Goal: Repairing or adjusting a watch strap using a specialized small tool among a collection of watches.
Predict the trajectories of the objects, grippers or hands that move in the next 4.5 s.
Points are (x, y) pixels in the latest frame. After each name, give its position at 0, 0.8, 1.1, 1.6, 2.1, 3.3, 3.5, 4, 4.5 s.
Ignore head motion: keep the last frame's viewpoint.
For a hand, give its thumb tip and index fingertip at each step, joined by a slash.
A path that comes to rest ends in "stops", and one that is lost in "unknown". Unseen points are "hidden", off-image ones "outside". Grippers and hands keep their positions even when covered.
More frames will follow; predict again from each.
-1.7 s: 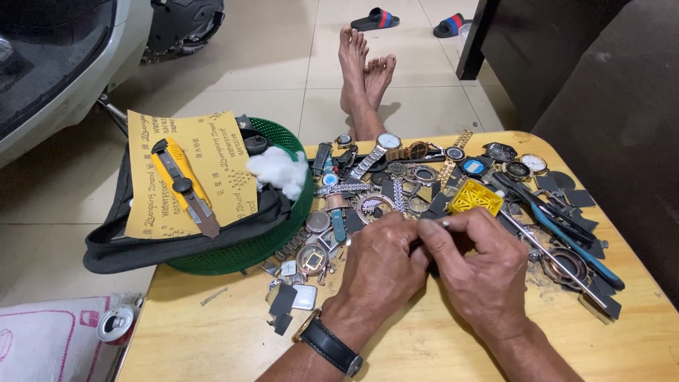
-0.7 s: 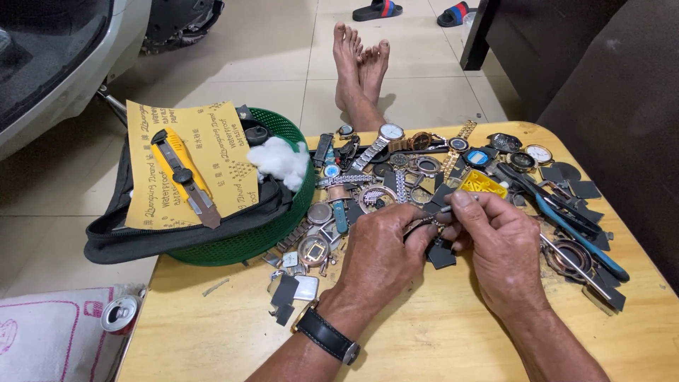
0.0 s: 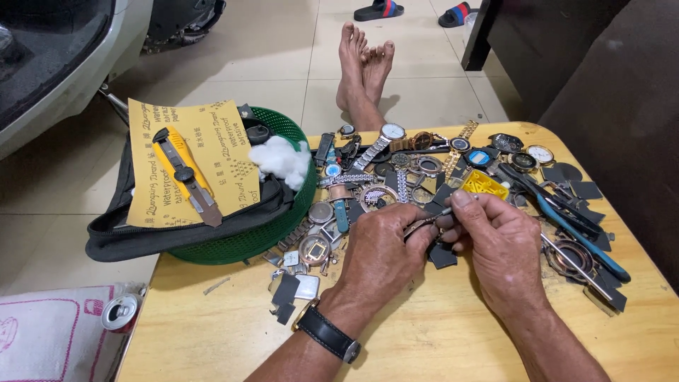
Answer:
left hand: (428, 232)/(433, 222) (427, 230)/(434, 221) (425, 230)/(432, 221) (428, 230)/(434, 216) (430, 226)/(432, 213) (424, 227)/(431, 213) (424, 231)/(429, 223) (426, 234)/(426, 236) (426, 224)/(429, 219)
right hand: (457, 196)/(449, 205) (454, 199)/(448, 208) (457, 196)/(450, 205) (458, 198)/(452, 201) (460, 199)/(451, 213) (453, 202)/(449, 215) (446, 210)/(447, 218) (442, 212)/(447, 223) (436, 209)/(441, 221)

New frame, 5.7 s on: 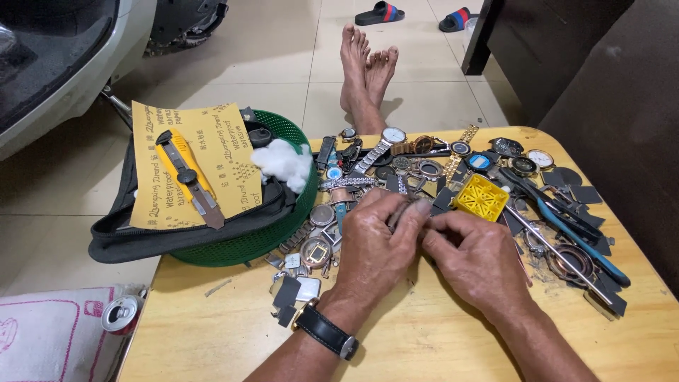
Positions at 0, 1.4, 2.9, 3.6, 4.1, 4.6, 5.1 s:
dark metal link watch strap: (397, 215) (414, 228) (426, 228) stops
silver link watch bracelet: (348, 181) (348, 181) (348, 181) (348, 181) (348, 181) (360, 172) (373, 162)
left hand: (424, 209)/(415, 225) (417, 232)/(426, 208) (381, 217)/(378, 217) (385, 204)/(383, 208) (388, 208)/(389, 208) (357, 197)/(361, 180) (372, 165)/(376, 158)
right hand: (426, 241)/(424, 234) (456, 205)/(450, 217) (437, 224)/(432, 212) (414, 261)/(418, 231) (432, 242)/(429, 231) (433, 239)/(429, 232) (463, 227)/(464, 214)

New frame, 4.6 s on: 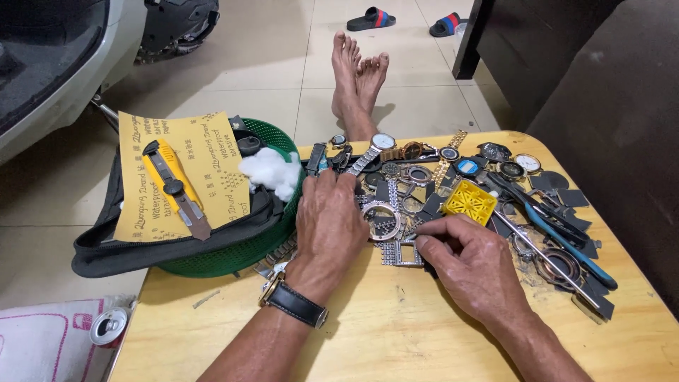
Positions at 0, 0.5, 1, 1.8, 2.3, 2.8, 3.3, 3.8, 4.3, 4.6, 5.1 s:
silver link watch bracelet: (348, 182) (361, 171) (368, 222) (407, 226) (415, 230) (419, 237) (423, 236) (431, 216) stops
small dark sandpaper piece: (434, 264) (434, 264) (434, 264) (439, 259) (427, 240) (426, 223) (425, 217) (418, 226) stops
left hand: (347, 205)/(351, 188) (361, 174)/(365, 166) (364, 184)/(366, 185) (413, 234)/(421, 231) (414, 234)/(426, 230) (413, 246)/(410, 207) (417, 244)/(426, 245) (414, 242)/(426, 242) (415, 245)/(427, 243) (419, 254)/(431, 256) (415, 251)/(436, 237)
right hand: (423, 247)/(419, 239) (453, 234)/(453, 221) (440, 269)/(446, 270) (446, 263)/(457, 258) (444, 238)/(438, 230) (433, 226)/(447, 197) (434, 223)/(437, 199) (422, 232)/(434, 195) (419, 230)/(436, 195) (423, 231)/(438, 201) (426, 224)/(437, 198)

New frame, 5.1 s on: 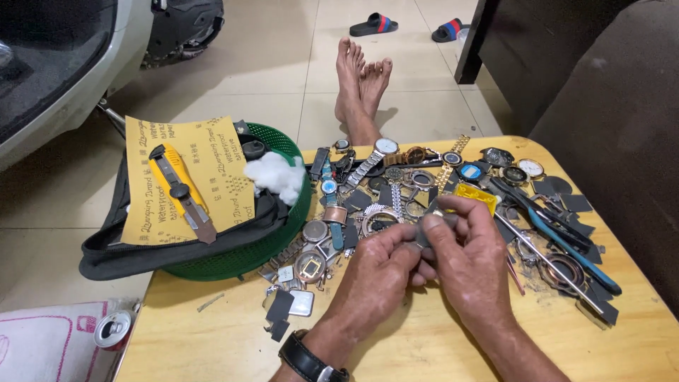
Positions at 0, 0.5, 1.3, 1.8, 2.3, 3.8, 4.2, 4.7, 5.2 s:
silver link watch bracelet: (433, 218) (429, 219) (419, 246) (420, 245) (433, 230) (425, 241) (429, 241) (427, 243) (422, 240)
left hand: (418, 253)/(439, 239) (418, 258)/(420, 226) (414, 257)/(403, 203) (430, 252)/(430, 239) (429, 250)/(431, 260) (423, 252)/(429, 257) (424, 253)/(430, 259) (422, 254)/(431, 255) (419, 256)/(434, 253)
right hand: (429, 226)/(440, 200) (425, 230)/(432, 200) (427, 227)/(440, 205) (440, 227)/(454, 198) (434, 226)/(452, 198) (432, 226)/(448, 200) stops

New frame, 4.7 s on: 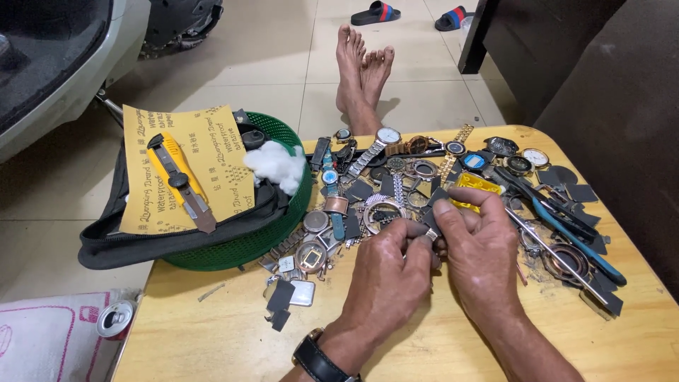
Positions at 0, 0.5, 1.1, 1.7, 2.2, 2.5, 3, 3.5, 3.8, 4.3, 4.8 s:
silver link watch bracelet: (431, 235) (426, 232) (426, 211) (427, 214) (424, 241) (423, 238) (428, 239) (431, 240) (422, 239) stops
small dark sandpaper piece: (431, 219) (423, 225) (412, 234) (417, 233) (423, 223) (421, 228) (428, 220) (427, 220) (421, 228) (431, 219) (432, 225)
left hand: (425, 245)/(435, 246) (422, 247)/(438, 244) (415, 245)/(414, 211) (412, 249)/(400, 193) (418, 251)/(404, 193) (417, 249)/(401, 192) (418, 252)/(405, 195) (419, 251)/(410, 194) (416, 247)/(401, 195) (418, 252)/(411, 201) (428, 247)/(429, 237)
right hand: (439, 213)/(452, 193) (431, 219)/(449, 192) (416, 231)/(437, 185) (423, 228)/(436, 195) (429, 217)/(448, 193) (426, 221)/(448, 193) (436, 213)/(448, 195) (437, 212)/(451, 192) (430, 222)/(450, 191) (442, 212)/(454, 193) (442, 215)/(466, 191)

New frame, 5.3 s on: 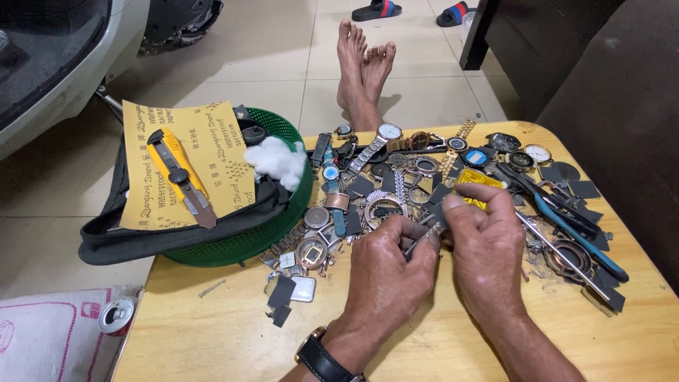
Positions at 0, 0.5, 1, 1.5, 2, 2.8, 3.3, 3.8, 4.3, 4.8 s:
silver link watch bracelet: (430, 233) (432, 233) (418, 237) (408, 235) (411, 239) (407, 238) (417, 240) (411, 236) (418, 230) (425, 220)
small dark sandpaper piece: (441, 211) (443, 210) (432, 215) (416, 229) (423, 223) (421, 230) (431, 222) (425, 225) (428, 232) (423, 239)
left hand: (430, 245)/(428, 246) (433, 245)/(432, 248) (430, 244)/(433, 244) (419, 246)/(403, 194) (426, 243)/(402, 192) (424, 242)/(404, 198) (431, 247)/(410, 195) (426, 242)/(428, 220) (410, 232)/(413, 204) (408, 230)/(412, 200)
right hand: (449, 206)/(458, 190) (453, 204)/(462, 188) (438, 214)/(449, 191) (419, 223)/(433, 186) (430, 214)/(443, 187) (423, 222)/(419, 209) (440, 206)/(453, 190) (428, 222)/(445, 188) (433, 218)/(431, 202) (424, 225)/(442, 191)

